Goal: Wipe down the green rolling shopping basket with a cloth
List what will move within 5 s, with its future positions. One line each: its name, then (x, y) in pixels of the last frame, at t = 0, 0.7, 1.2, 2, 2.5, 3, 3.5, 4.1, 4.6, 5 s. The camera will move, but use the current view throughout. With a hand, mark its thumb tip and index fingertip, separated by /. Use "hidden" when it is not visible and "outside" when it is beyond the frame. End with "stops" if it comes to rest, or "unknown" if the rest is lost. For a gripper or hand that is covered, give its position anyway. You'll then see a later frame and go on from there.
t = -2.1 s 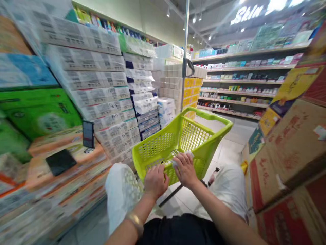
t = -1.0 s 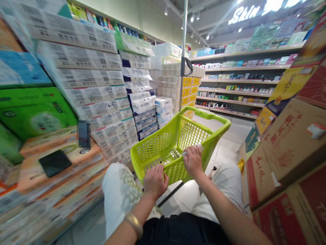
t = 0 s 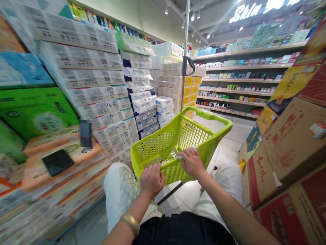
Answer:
white cloth: (187, 153) (180, 156) (194, 148) (194, 151) (187, 155) (209, 140) (188, 151) (184, 154) (182, 155) (199, 143)
left hand: (160, 173)/(161, 167) (160, 173)/(161, 167) (160, 173)/(160, 167) (173, 166)/(175, 159) (171, 169)/(173, 160) stops
right hand: (183, 159)/(178, 156) (179, 161)/(175, 158) (193, 153)/(187, 149) (186, 158)/(181, 160) (185, 159)/(179, 161) (208, 143)/(207, 137) (186, 156)/(182, 152) (184, 157)/(180, 154) (178, 161)/(174, 157) (193, 150)/(190, 146)

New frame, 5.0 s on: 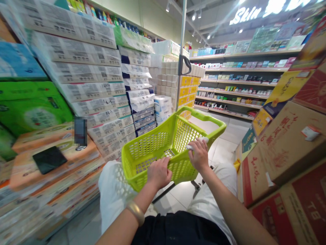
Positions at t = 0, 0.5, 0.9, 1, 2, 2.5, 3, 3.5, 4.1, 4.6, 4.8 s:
green shopping basket cart: (171, 146) (171, 146) (172, 145) (171, 146) (172, 146) (173, 146) (176, 142) (173, 138) (173, 139) (171, 139) (170, 139)
white cloth: (196, 144) (199, 142) (182, 152) (190, 147) (206, 139) (223, 135) (210, 144) (180, 155) (191, 148) (185, 152) (187, 149)
left hand: (167, 170)/(170, 159) (167, 171)/(170, 160) (167, 171)/(169, 160) (166, 171)/(169, 160) (165, 169)/(168, 159) (157, 152)/(157, 154) (162, 156)/(163, 143) (185, 165)/(182, 141) (179, 159)/(181, 151) (175, 158)/(176, 154) (170, 157)/(174, 154)
right hand: (190, 150)/(187, 146) (193, 147)/(190, 145) (181, 155)/(178, 152) (188, 150)/(185, 148) (207, 140)/(203, 138) (225, 138)/(219, 137) (212, 146)/(207, 143) (182, 164)/(173, 154) (194, 152)/(186, 149) (187, 158)/(180, 149) (189, 154)/(182, 147)

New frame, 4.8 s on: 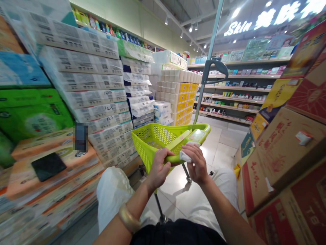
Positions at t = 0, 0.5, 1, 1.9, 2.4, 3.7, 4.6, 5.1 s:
white cloth: (186, 154) (186, 156) (184, 160) (179, 156) (187, 154) (188, 153) (187, 152) (179, 163)
left hand: (170, 163)/(174, 159) (172, 168)/(180, 155) (173, 166)/(175, 155) (175, 168)/(178, 159) (174, 170)/(178, 157) (173, 170)/(179, 157) (170, 166)/(175, 157) (174, 165)/(175, 157)
right hand: (189, 160)/(182, 152) (187, 161)/(181, 153) (185, 164)/(178, 157) (180, 159)/(174, 154) (189, 159)/(183, 153) (190, 157)/(184, 153) (189, 154)/(183, 151) (180, 171)/(175, 162)

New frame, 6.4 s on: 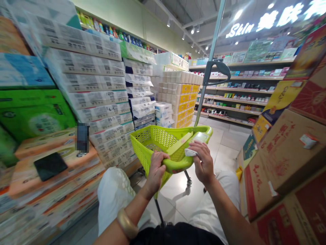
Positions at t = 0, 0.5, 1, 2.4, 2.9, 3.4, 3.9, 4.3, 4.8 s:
white cloth: (191, 151) (192, 139) (186, 137) (162, 142) (171, 141) (182, 140) (191, 146) (175, 147) (175, 144)
left hand: (165, 166)/(169, 163) (152, 157)/(156, 162) (145, 153)/(149, 160) (155, 148)/(154, 152) (157, 148)/(156, 153) (158, 148)/(157, 154) stops
right hand: (194, 155)/(187, 150) (195, 143)/(189, 138) (189, 140)/(183, 136) (165, 141)/(167, 146) (174, 140)/(175, 145) (186, 141)/(183, 139) (195, 152)/(190, 143) (172, 154)/(167, 146) (169, 149)/(165, 144)

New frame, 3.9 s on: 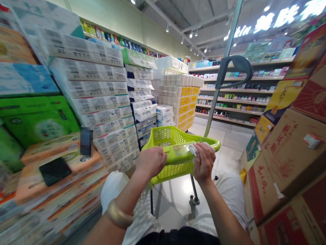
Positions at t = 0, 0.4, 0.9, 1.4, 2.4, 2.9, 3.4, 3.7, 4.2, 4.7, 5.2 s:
white cloth: (194, 149) (178, 150) (177, 147) (177, 148) (169, 151) (166, 149) (169, 146) (177, 146) (182, 144) stops
right hand: (198, 154)/(192, 146) (175, 157)/(170, 149) (172, 152)/(168, 147) (173, 156)/(169, 147) (172, 150)/(167, 148) (168, 148)/(170, 154) (171, 145)/(175, 151) (176, 144)/(180, 149) (180, 143)/(183, 149) (181, 143)/(184, 149) (177, 144)/(180, 149)

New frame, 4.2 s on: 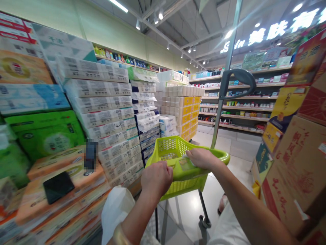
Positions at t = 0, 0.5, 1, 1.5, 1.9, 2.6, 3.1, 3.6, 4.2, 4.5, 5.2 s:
white cloth: (187, 155) (189, 155) (186, 155) (184, 156) (198, 159) (180, 156) (175, 159) (199, 159) (169, 162) (183, 161) (190, 156)
right hand: (185, 154)/(188, 161) (186, 154)/(189, 161) (182, 156)/(185, 161) (185, 155)/(188, 161) (172, 161)/(175, 164) (184, 157)/(185, 161) (181, 160)/(183, 162) (175, 159)/(177, 163) (175, 160)/(176, 165) (186, 156)/(189, 163) (191, 154)/(192, 162)

